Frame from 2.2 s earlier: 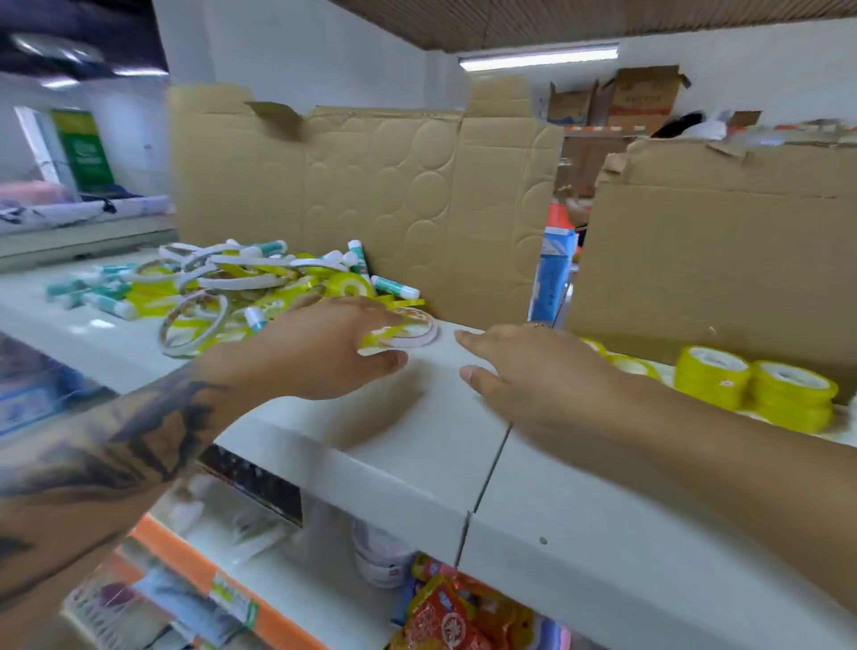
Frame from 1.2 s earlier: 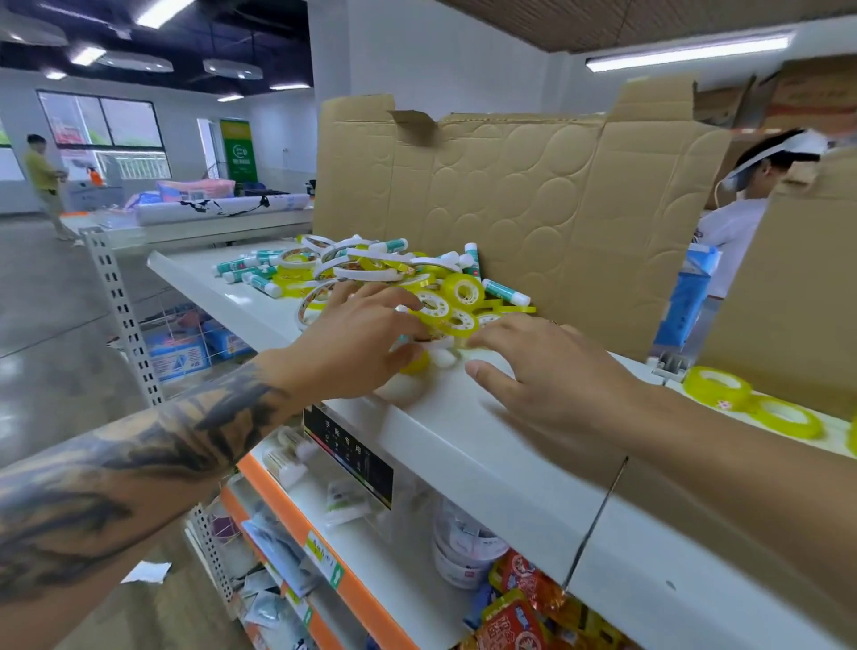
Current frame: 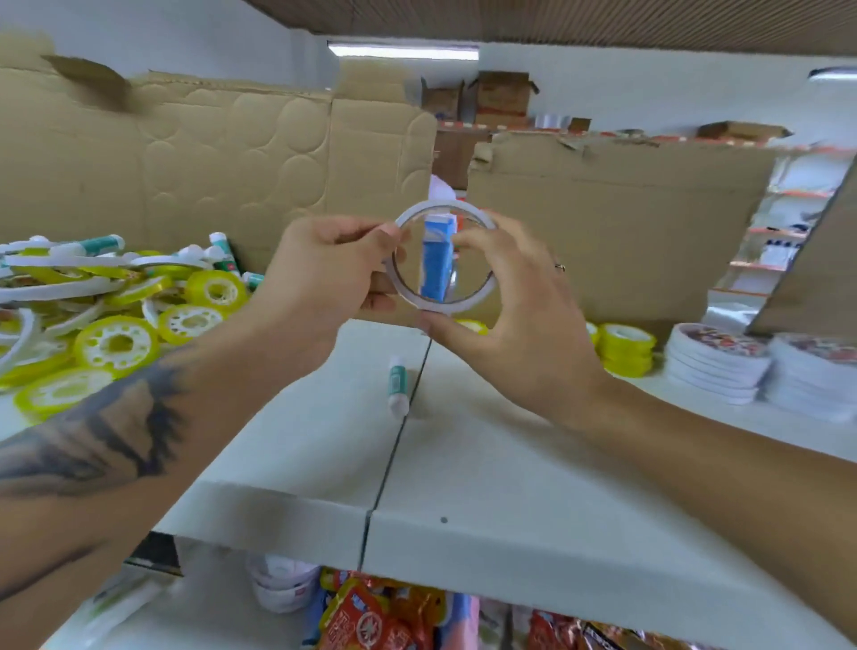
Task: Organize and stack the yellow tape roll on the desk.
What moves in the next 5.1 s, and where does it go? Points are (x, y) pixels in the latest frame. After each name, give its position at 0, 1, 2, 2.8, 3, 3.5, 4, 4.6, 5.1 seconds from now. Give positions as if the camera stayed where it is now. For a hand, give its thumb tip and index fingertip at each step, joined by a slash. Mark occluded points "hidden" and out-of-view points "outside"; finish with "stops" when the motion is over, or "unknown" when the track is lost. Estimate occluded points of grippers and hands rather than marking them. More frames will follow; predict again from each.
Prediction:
thin white tape ring: (441, 256) (723, 328) (715, 333) stops
green and white glue stick: (398, 387) (398, 387) (541, 378) outside outside outside outside outside outside
left hand: (389, 231)/(407, 245) outside/(790, 429) (592, 398)/(538, 374) outside outside outside outside outside outside
right hand: (418, 317)/(449, 243) (754, 338)/(739, 311) (785, 370)/(732, 331) outside outside outside outside outside outside

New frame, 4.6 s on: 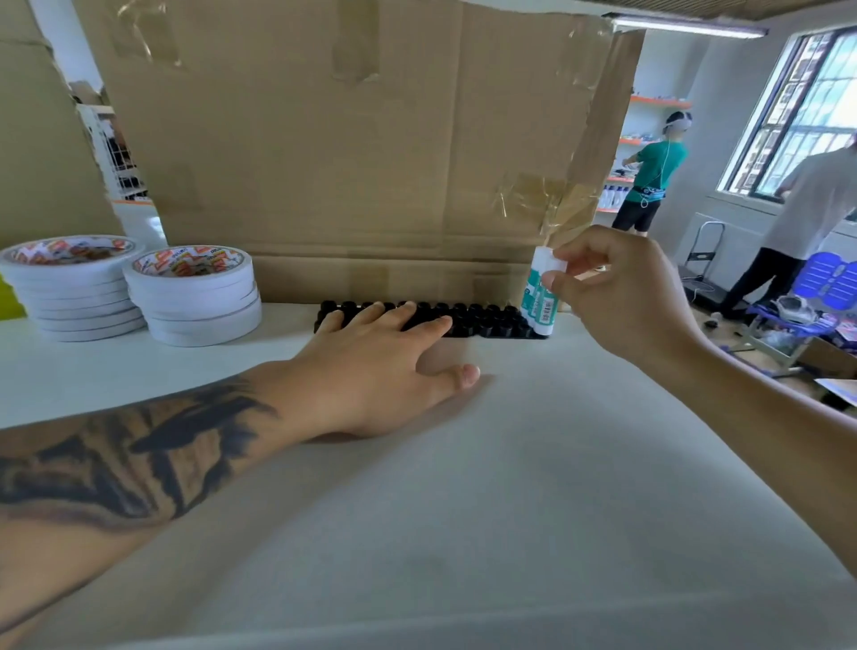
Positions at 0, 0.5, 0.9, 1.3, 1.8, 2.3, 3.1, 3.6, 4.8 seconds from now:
thin white tape ring: outside outside outside outside outside outside outside outside (116, 248)
left hand: (473, 369)/(451, 313) (475, 371)/(453, 315) (458, 345)/(441, 279) (15, 421)/(74, 320) outside outside outside outside outside
right hand: (548, 272)/(556, 262) (555, 275)/(566, 262) (512, 294)/(531, 229) (114, 382)/(144, 309) outside outside outside outside (60, 262)/(190, 261)

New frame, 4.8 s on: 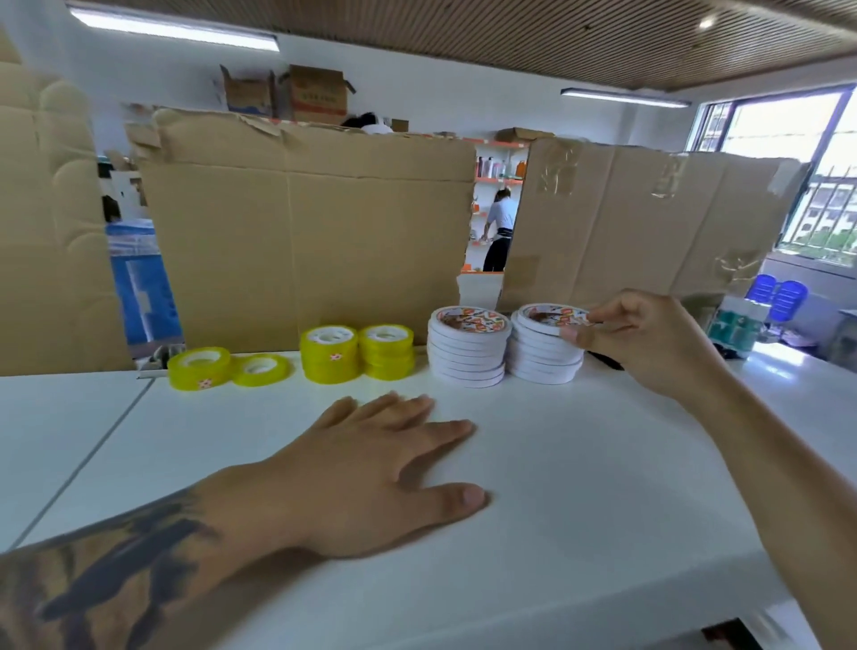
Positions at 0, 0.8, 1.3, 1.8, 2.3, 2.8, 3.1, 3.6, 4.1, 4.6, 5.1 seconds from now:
thin white tape ring: (553, 318) (526, 322) stops
yellow tape roll: hidden hidden hidden outside (57, 452) (278, 338) (269, 336) (335, 310) (331, 329) stops
left hand: (482, 496)/(478, 413) (350, 462)/(348, 396) outside outside (45, 506)/(88, 357) (195, 470)/(208, 393) (184, 484)/(216, 414) (187, 487)/(216, 415) (186, 487)/(217, 417) outside outside
right hand: (564, 330)/(585, 323) (519, 307)/(539, 258) outside outside (39, 518)/(67, 444) (279, 360)/(295, 342) (262, 344)/(287, 334) (329, 322)/(353, 316) (328, 340)/(351, 330) (105, 402)/(120, 352) outside

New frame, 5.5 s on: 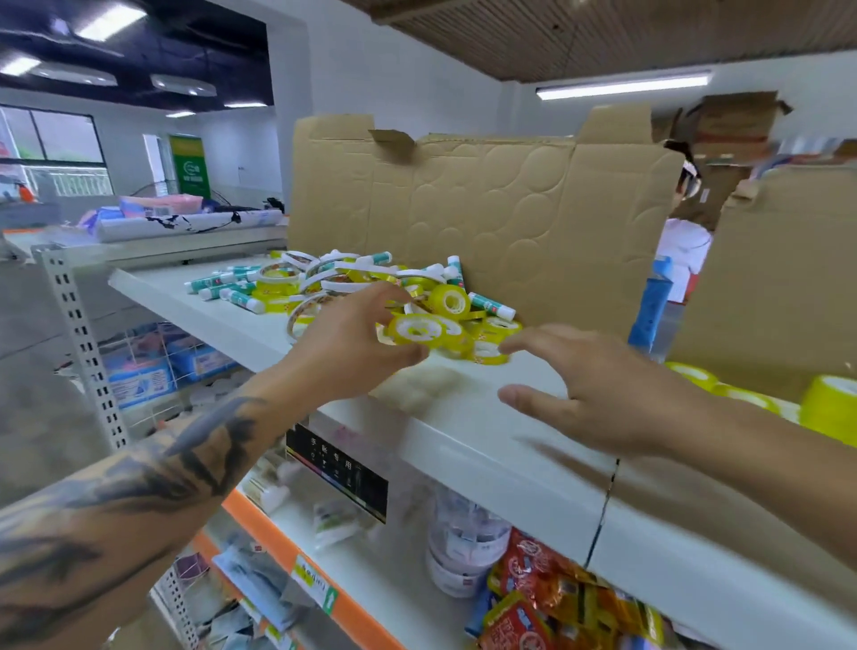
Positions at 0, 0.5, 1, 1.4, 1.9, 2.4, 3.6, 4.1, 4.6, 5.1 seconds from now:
yellow tape roll: (418, 330) (701, 387) outside outside hidden hidden outside stops
small yellow tape roll: hidden (384, 365) (384, 365) (384, 365) (384, 365) hidden (660, 351) (761, 372) (748, 391) hidden
left hand: (431, 347)/(416, 301) (703, 422)/(702, 340) (845, 527)/(810, 455) (834, 524)/(813, 466) (750, 444)/(729, 402) (409, 363)/(391, 314) (643, 378)/(656, 312) (680, 453)/(674, 411) (681, 451)/(672, 410) (501, 341)/(493, 307)
right hand: (503, 386)/(491, 344) (741, 425)/(749, 401) outside outside outside (527, 370)/(527, 343) (677, 371)/(677, 366) (764, 372)/(783, 382) (759, 394)/(774, 394) (585, 361)/(579, 340)

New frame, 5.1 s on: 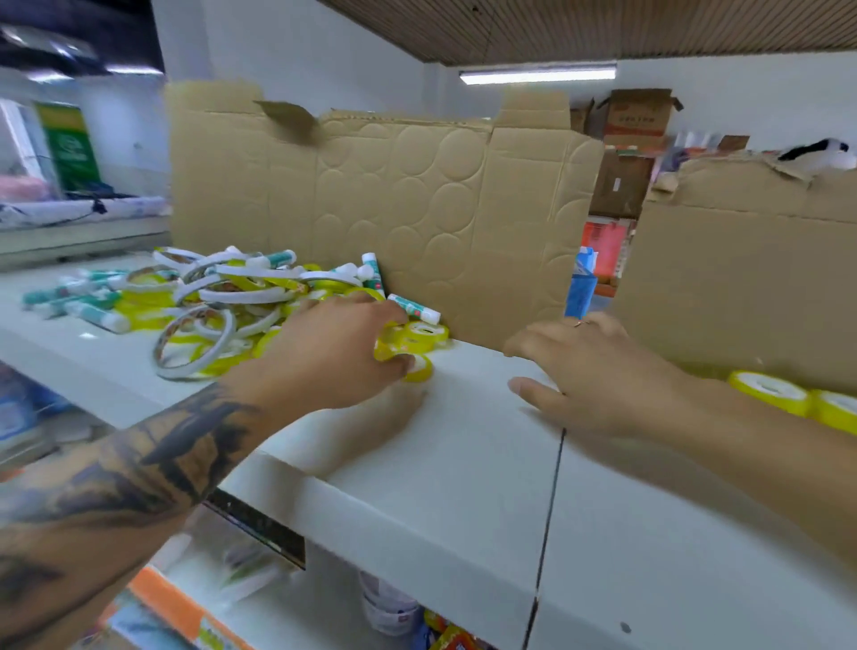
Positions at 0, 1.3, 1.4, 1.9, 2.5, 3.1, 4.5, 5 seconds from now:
yellow tape roll: hidden (605, 380) (687, 401) outside outside outside stops
yellow tape roll: hidden (365, 351) (365, 351) (365, 351) (365, 351) hidden (783, 358) (769, 379)
left hand: (418, 358)/(409, 316) (600, 395)/(612, 331) (651, 410)/(652, 345) (734, 509)/(710, 451) (721, 506)/(709, 451) (424, 371)/(409, 355) (689, 441)/(683, 370) (649, 470)/(648, 425)
right hand: (511, 374)/(505, 349) (612, 416)/(631, 397) (687, 438)/(711, 417) outside outside (542, 412)/(540, 373) (796, 383)/(801, 371) (791, 397)/(796, 392)

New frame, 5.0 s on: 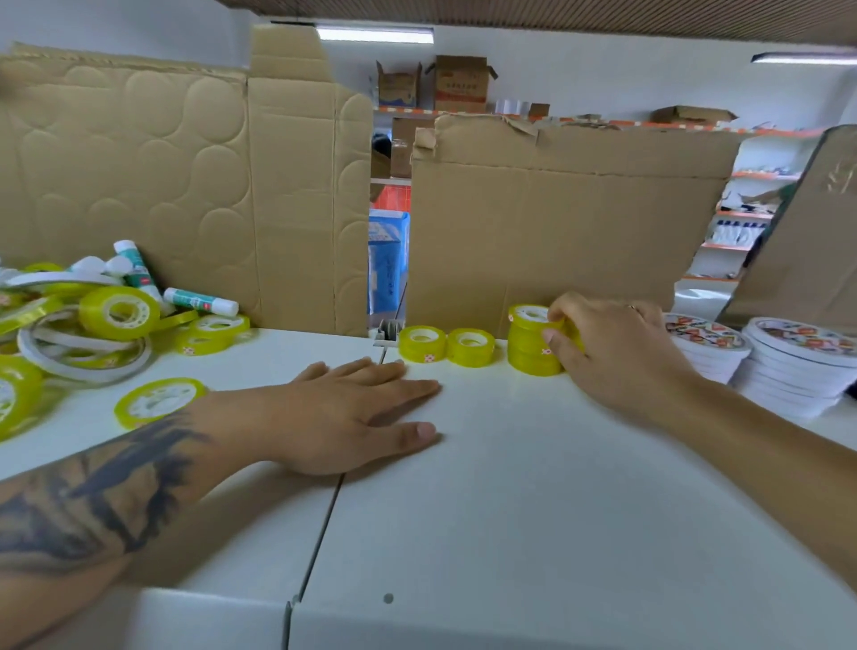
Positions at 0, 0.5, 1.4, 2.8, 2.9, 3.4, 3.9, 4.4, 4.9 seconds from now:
yellow tape roll: (161, 401) (191, 406) (260, 418) (597, 315) stops
yellow tape roll: (11, 395) (11, 395) (11, 395) (11, 395) (11, 395) (11, 395) (35, 389) (195, 400) (444, 356)
left hand: (432, 427)/(444, 380) (310, 408)/(311, 345) (262, 450)/(290, 348) (494, 442)/(502, 398) (496, 440)/(498, 400) (213, 402)/(207, 355) (1, 431)/outside (143, 458)/(171, 352) (432, 400)/(452, 302)
right hand: (550, 329)/(556, 324) (452, 351)/(447, 330) (283, 446)/(301, 409) (603, 319)/(617, 317) (602, 325)/(615, 315) (389, 380)/(390, 352) (86, 445)/(97, 423) (165, 425)/(196, 395) (460, 378)/(457, 365)

